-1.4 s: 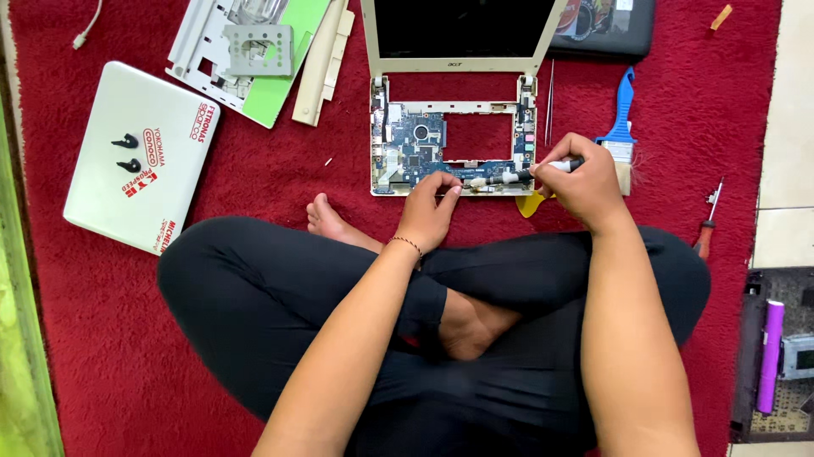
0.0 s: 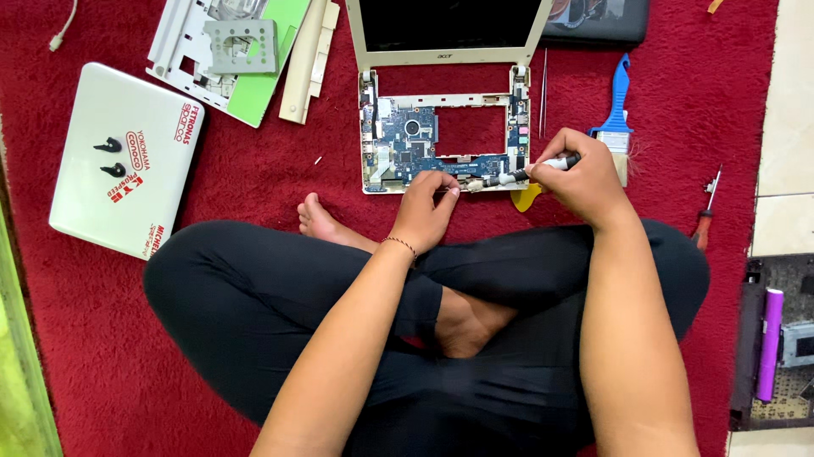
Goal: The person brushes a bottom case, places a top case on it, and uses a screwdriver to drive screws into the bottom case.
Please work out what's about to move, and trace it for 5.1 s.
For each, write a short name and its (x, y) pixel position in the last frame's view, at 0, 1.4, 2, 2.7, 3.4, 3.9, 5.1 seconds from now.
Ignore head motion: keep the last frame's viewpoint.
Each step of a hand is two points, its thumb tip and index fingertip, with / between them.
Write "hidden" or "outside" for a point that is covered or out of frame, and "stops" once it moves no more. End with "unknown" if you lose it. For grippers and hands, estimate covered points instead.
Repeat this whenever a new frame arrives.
silver and black precision screwdriver: (521, 175) (538, 176) (538, 175) (521, 175) stops
left hand: (455, 192)/(458, 190) (459, 216)/(478, 181) (461, 216)/(478, 181) (460, 217)/(479, 186) (461, 218)/(480, 186) (443, 198)/(467, 180) (456, 225)/(449, 212)
right hand: (536, 170)/(538, 160) (550, 176)/(562, 166) (537, 176)/(551, 167) (514, 187)/(533, 161) (508, 183)/(530, 163) (518, 170)/(540, 169) (505, 188)/(533, 168)

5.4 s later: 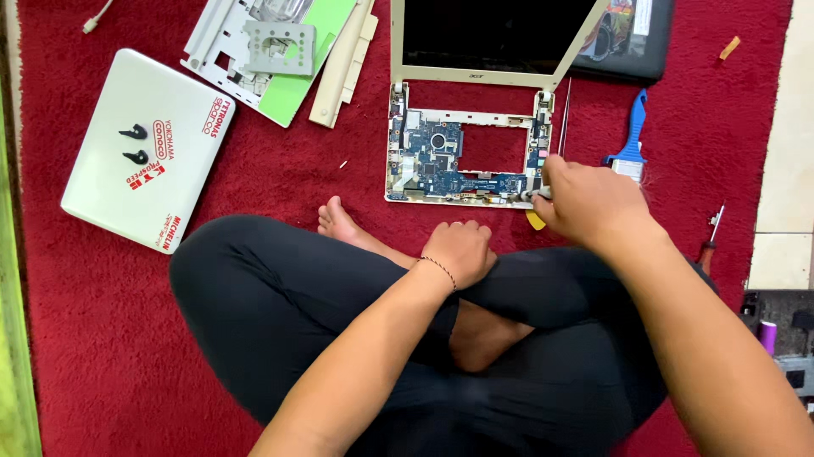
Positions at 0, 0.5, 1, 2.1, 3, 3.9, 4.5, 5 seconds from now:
silver and black precision screwdriver: (542, 192) (538, 194) (560, 211) (541, 196) (539, 200) (542, 197) (522, 201) (511, 196)
left hand: (488, 252)/(480, 242) (490, 251)/(486, 239) (487, 210)/(487, 208) (470, 183)/(481, 181) (473, 185)/(484, 187) (452, 185)/(457, 173) (444, 196)/(434, 180) (440, 195)/(432, 179)
right hand: (534, 201)/(557, 188) (534, 201)/(556, 193) (550, 217)/(567, 206) (552, 197)/(563, 193) (552, 200)/(564, 196) (554, 198)/(567, 194) (513, 207)/(525, 196) (505, 200)/(518, 191)

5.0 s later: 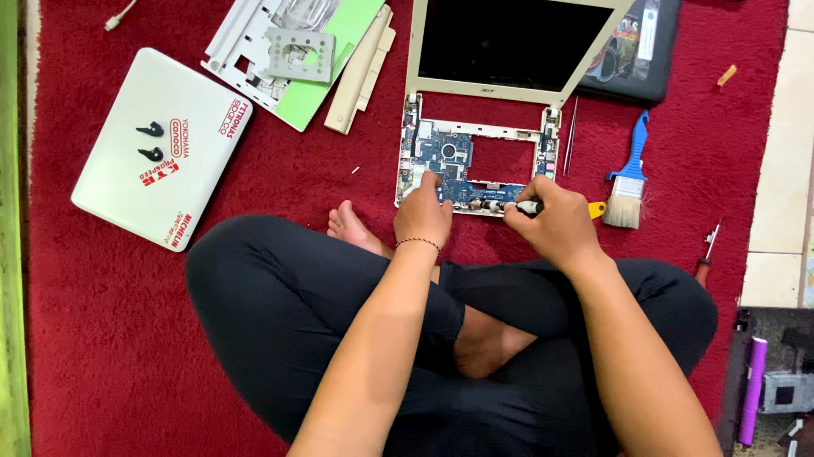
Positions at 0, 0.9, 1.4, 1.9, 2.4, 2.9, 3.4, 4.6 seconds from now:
silver and black precision screwdriver: (516, 207) (479, 195) (474, 197) (475, 197) (476, 197) (476, 197) (480, 197) (504, 202)
left hand: (447, 203)/(439, 187) (449, 210)/(447, 194) (476, 224)/(477, 150) (483, 216)/(490, 143) (436, 211)/(442, 194) (449, 216)/(445, 216) (451, 215)/(451, 210) (444, 205)/(450, 190)
right hand: (511, 210)/(523, 202) (481, 205)/(496, 191) (477, 196)/(496, 184) (484, 185)/(500, 177) (483, 198)/(497, 183) (479, 202)/(500, 187) (484, 203)/(502, 188) (498, 211)/(516, 200)

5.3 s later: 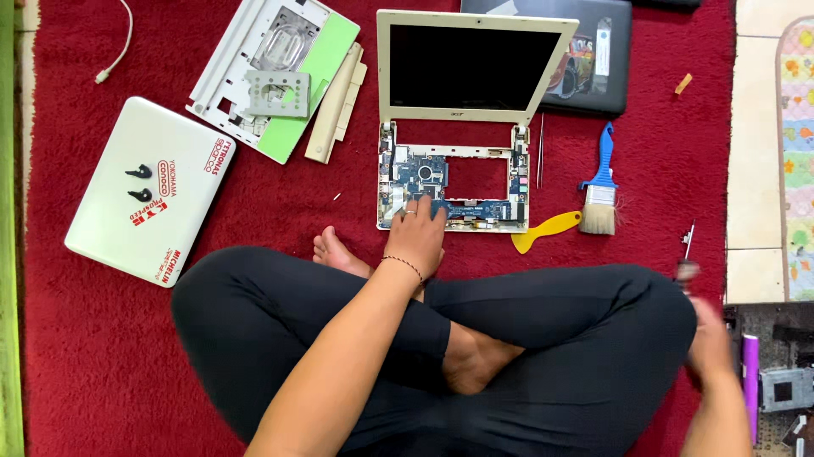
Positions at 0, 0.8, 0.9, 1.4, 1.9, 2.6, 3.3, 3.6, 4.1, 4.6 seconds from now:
silver and black precision screwdriver: (688, 279) (548, 236) (494, 257) (479, 263) stops
left hand: (440, 250)/(441, 212) (432, 236)/(444, 230) (431, 235)/(444, 230) (422, 215)/(432, 193) (373, 202)/(378, 189) (372, 204)/(379, 196) (376, 187)/(382, 178) (377, 190)/(384, 174) (381, 185)/(390, 168) (381, 182)/(373, 160)
right hand: (674, 317)/(671, 299) (555, 255)/(551, 240) (510, 269)/(501, 258) (523, 215)/(530, 183) (518, 229)/(526, 201) (523, 182)/(526, 170) (536, 181)/(532, 167) (534, 185)/(533, 170) (527, 179)/(532, 164) (526, 171)/(533, 149)

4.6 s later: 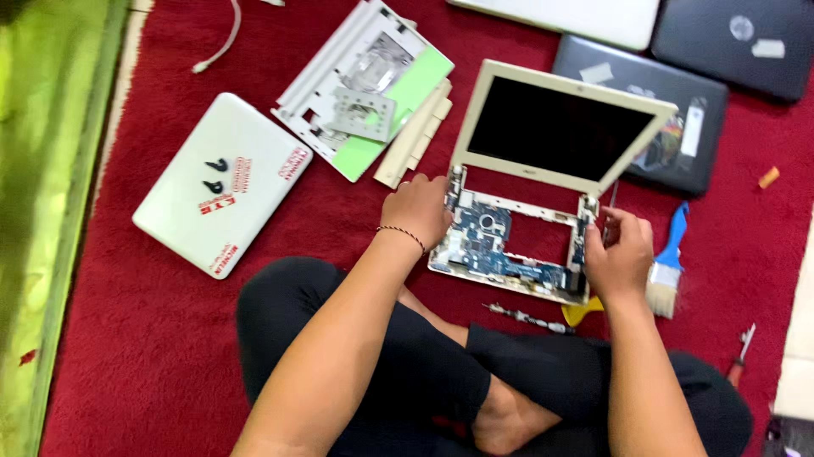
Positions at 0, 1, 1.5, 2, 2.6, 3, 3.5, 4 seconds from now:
white and green top case: (364, 91) (358, 73) (376, 59) (589, 96) (516, 231) (512, 229) stops
perforated metal drive bracket: (362, 114) (363, 101) (309, 62) (351, 112) (374, 142) stops
left hand: (447, 216)/(442, 192) (385, 129)/(337, 79) (335, 75)/(270, 39) (373, 132)/(332, 87) (419, 194)/(402, 172) (438, 228)/(435, 209) (436, 230)/(437, 206) (444, 232)/(442, 200)
right hand: (591, 231)/(604, 211) (395, 51)/(415, 32) (422, 0)/(441, 21) (722, 132)/(703, 130) (593, 233)/(592, 242) (588, 239)/(584, 247) (583, 255)/(591, 244) (583, 258)/(588, 243)

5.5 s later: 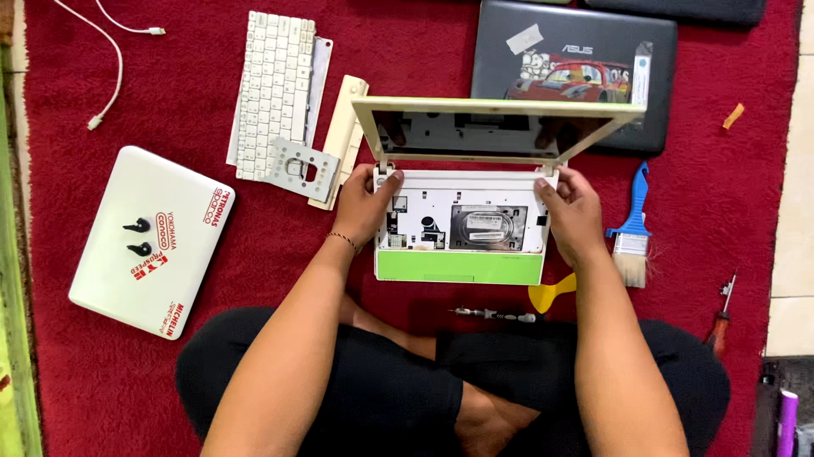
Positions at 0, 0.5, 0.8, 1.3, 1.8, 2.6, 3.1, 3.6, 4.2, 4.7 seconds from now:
left hand: (396, 178)/(387, 182) (400, 166)/(387, 167) (396, 176)/(390, 148) (399, 180)/(393, 170) (406, 176)/(402, 176) (409, 175)/(405, 165) (423, 184)/(412, 175) (393, 175)/(397, 162) (389, 199)/(392, 205) (389, 197)/(392, 212)
right hand: (542, 184)/(549, 172) (553, 174)/(547, 169) (535, 182)/(550, 164) (537, 176)/(553, 169) (539, 170)/(547, 172) (538, 178)/(550, 170) (519, 176)/(545, 171) (558, 172)/(546, 185) (549, 210)/(544, 219) (554, 210)/(545, 222)

